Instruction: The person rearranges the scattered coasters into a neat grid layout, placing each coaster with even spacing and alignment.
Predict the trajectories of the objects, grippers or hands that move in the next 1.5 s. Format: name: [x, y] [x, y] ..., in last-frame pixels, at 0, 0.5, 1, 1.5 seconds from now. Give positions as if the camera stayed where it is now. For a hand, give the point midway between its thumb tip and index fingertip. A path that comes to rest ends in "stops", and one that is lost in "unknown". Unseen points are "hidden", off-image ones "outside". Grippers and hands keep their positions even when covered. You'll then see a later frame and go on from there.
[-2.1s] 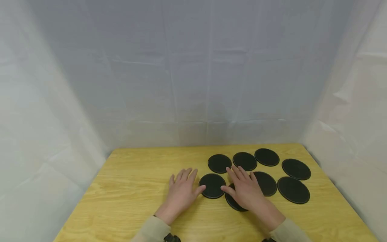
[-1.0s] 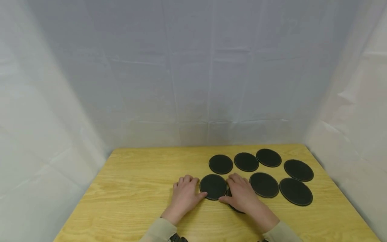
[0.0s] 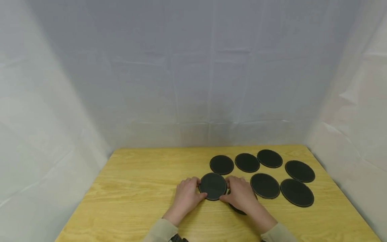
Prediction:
round black coaster: [213, 186] [211, 185] [204, 180] [190, 174]
left hand: [198, 187] [198, 185] [191, 180] [178, 175]
right hand: [217, 188] [216, 179] [210, 175] [196, 169]

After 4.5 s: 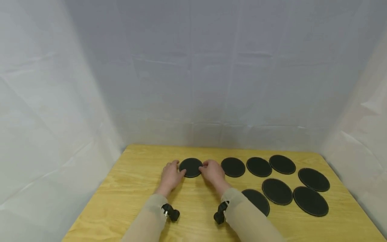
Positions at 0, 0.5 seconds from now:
left hand: [178, 164] [186, 164]
right hand: [196, 164] [205, 167]

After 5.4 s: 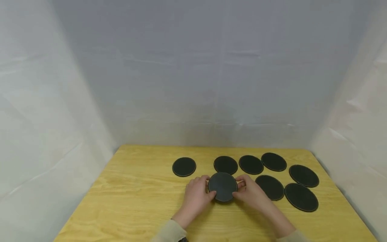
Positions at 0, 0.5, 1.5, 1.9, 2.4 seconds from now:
round black coaster: [223, 187] [202, 184] [182, 189] stops
left hand: [208, 184] [188, 182] [169, 187] stops
right hand: [227, 185] [208, 179] [189, 183] stops

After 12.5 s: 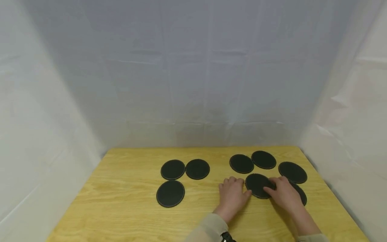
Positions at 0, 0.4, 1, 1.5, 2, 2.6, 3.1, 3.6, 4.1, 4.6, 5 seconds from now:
round black coaster: [259, 186] [260, 186] [259, 186] [259, 183] [244, 179] [213, 181] [201, 188] [199, 191] [198, 194] stops
left hand: [240, 185] [242, 186] [241, 185] [240, 185] [226, 181] [196, 182] [184, 187] [183, 189] [180, 189] stops
right hand: [260, 181] [260, 182] [262, 182] [260, 175] [249, 172] [219, 175] [207, 183] [206, 186] [202, 191] stops

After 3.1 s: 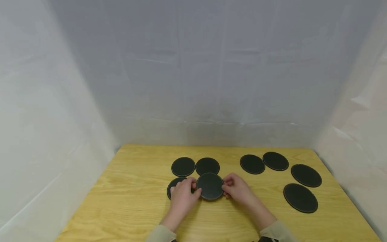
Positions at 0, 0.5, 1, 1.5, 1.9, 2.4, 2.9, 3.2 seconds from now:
left hand: [194, 184] [193, 187] [189, 186] [189, 186] [188, 185] [188, 185] [194, 181] [208, 176]
right hand: [216, 182] [216, 184] [212, 189] [212, 189] [212, 189] [212, 189] [219, 184] [234, 176]

